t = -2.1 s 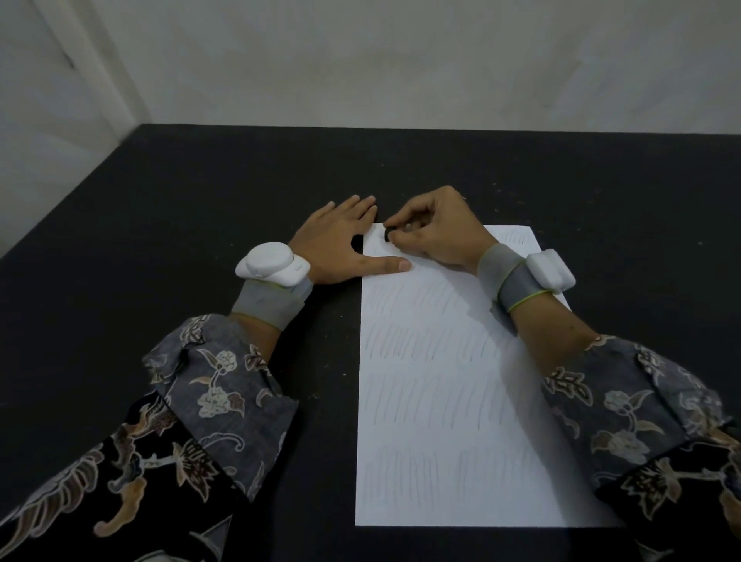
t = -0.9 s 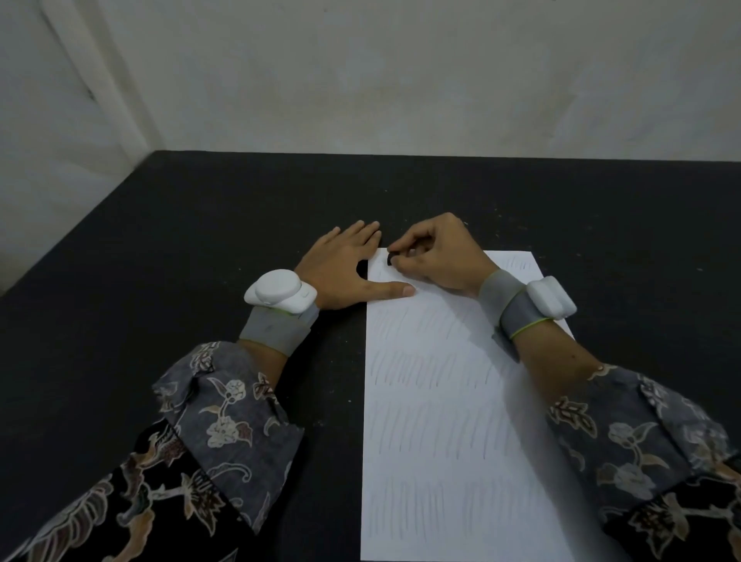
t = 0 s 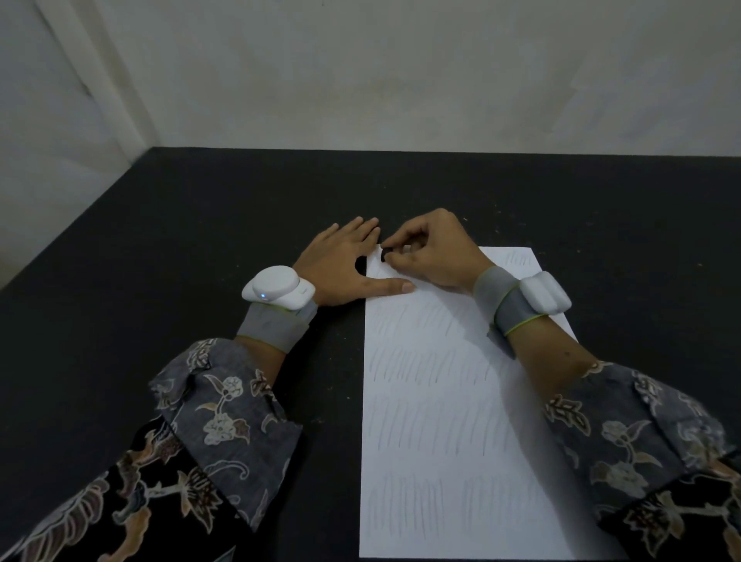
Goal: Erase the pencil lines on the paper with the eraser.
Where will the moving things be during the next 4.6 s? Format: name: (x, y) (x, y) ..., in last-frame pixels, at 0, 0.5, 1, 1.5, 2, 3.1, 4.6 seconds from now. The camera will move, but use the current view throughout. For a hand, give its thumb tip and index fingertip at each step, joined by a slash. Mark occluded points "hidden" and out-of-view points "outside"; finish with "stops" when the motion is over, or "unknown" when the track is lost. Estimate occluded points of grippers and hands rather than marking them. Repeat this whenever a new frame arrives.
small black eraser: (387, 254) (395, 232) (406, 240) (382, 252) (395, 239) (400, 247) (409, 241)
left hand: (409, 289)/(381, 225) (405, 286)/(380, 223) (406, 281)/(381, 224) (404, 283)/(384, 225) (405, 281)/(382, 225) (412, 287)/(397, 240) (410, 284)/(398, 238)
right hand: (387, 254)/(381, 245) (395, 235)/(393, 228) (406, 244)/(401, 229) (383, 250)/(377, 238) (395, 239)/(392, 228) (401, 247)/(397, 237) (407, 240)/(404, 231)

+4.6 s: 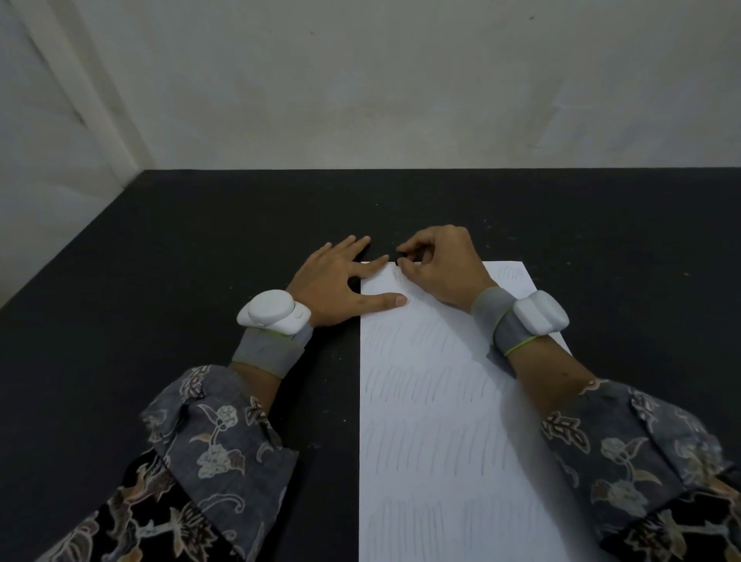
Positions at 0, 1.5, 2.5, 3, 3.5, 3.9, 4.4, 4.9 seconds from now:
right hand: (400, 258)/(396, 248) (396, 263)/(392, 255) (410, 259)/(406, 252) (399, 264)/(394, 257) (407, 262)/(402, 254) (415, 260)/(410, 251) (397, 265)/(392, 257) (411, 262)/(406, 254)

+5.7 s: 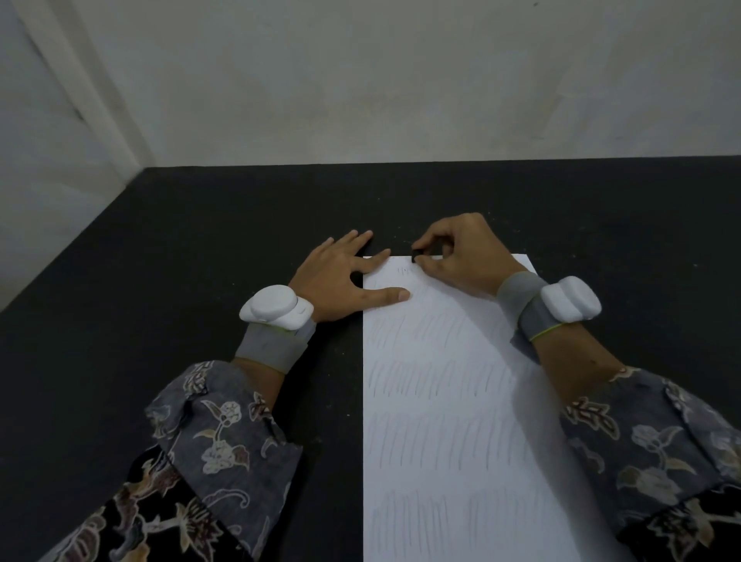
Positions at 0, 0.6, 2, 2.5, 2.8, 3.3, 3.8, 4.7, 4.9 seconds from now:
small black eraser: (417, 256) (394, 261) (411, 259) (399, 258) (403, 258) (427, 243) (410, 266) (398, 276) (387, 280)
white paper with pencil lines: (464, 393) (464, 393) (464, 393) (464, 393) (464, 393) (464, 393) (463, 419) stops
left hand: (402, 295)/(391, 248) (407, 297)/(394, 253) (403, 294)/(392, 249) (407, 298)/(392, 250) (406, 297)/(393, 249) (405, 292)/(402, 252) (413, 308)/(404, 262) (399, 317)/(382, 257) (398, 316)/(383, 256)
right hand: (417, 256)/(411, 246) (396, 263)/(390, 255) (410, 258)/(405, 250) (400, 258)/(395, 251) (407, 259)/(402, 252) (427, 244)/(426, 237) (414, 272)/(407, 259) (397, 276)/(389, 266) (386, 284)/(379, 274)

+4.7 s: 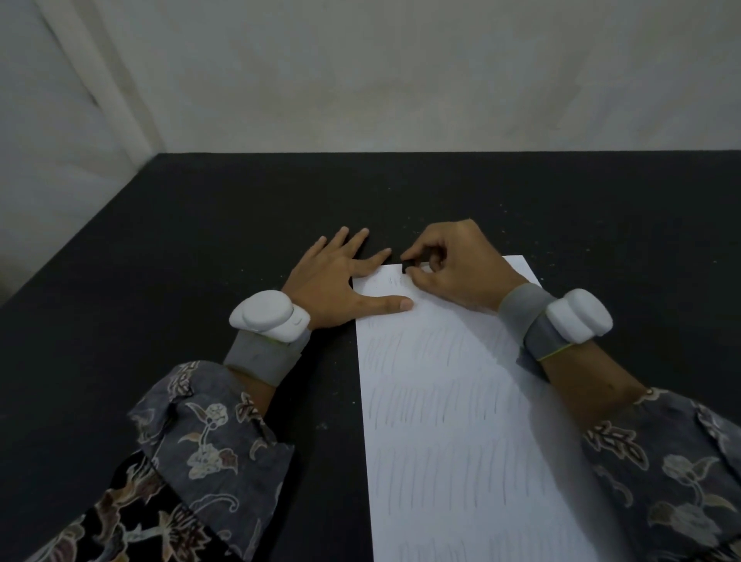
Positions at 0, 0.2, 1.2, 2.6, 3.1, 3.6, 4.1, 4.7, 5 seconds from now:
right hand: (407, 266)/(399, 255) (395, 273)/(388, 264) (393, 271)/(386, 261) (403, 269)/(395, 259) (392, 273)/(384, 262) (409, 262)/(401, 250) (392, 271)/(384, 260) (397, 268)/(390, 256) (404, 264)/(397, 252)

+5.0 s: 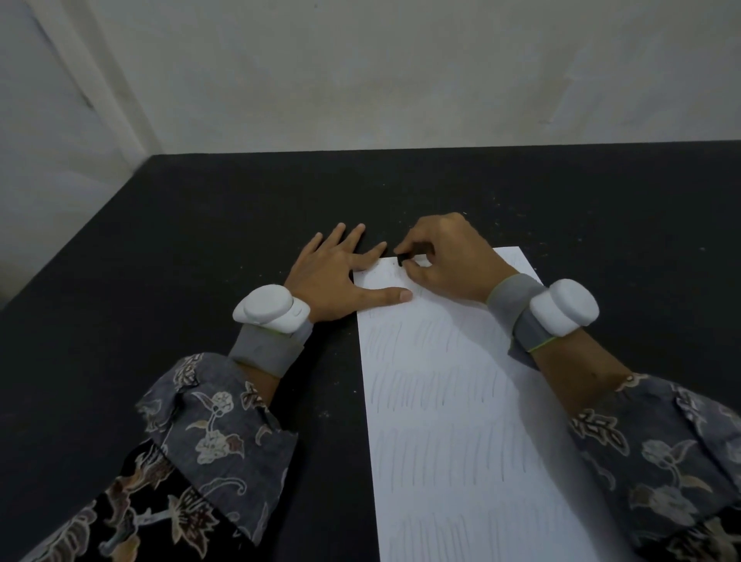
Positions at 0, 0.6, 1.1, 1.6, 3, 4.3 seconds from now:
small black eraser: (403, 258) (410, 259) (400, 260) (405, 243) (397, 252) (402, 249)

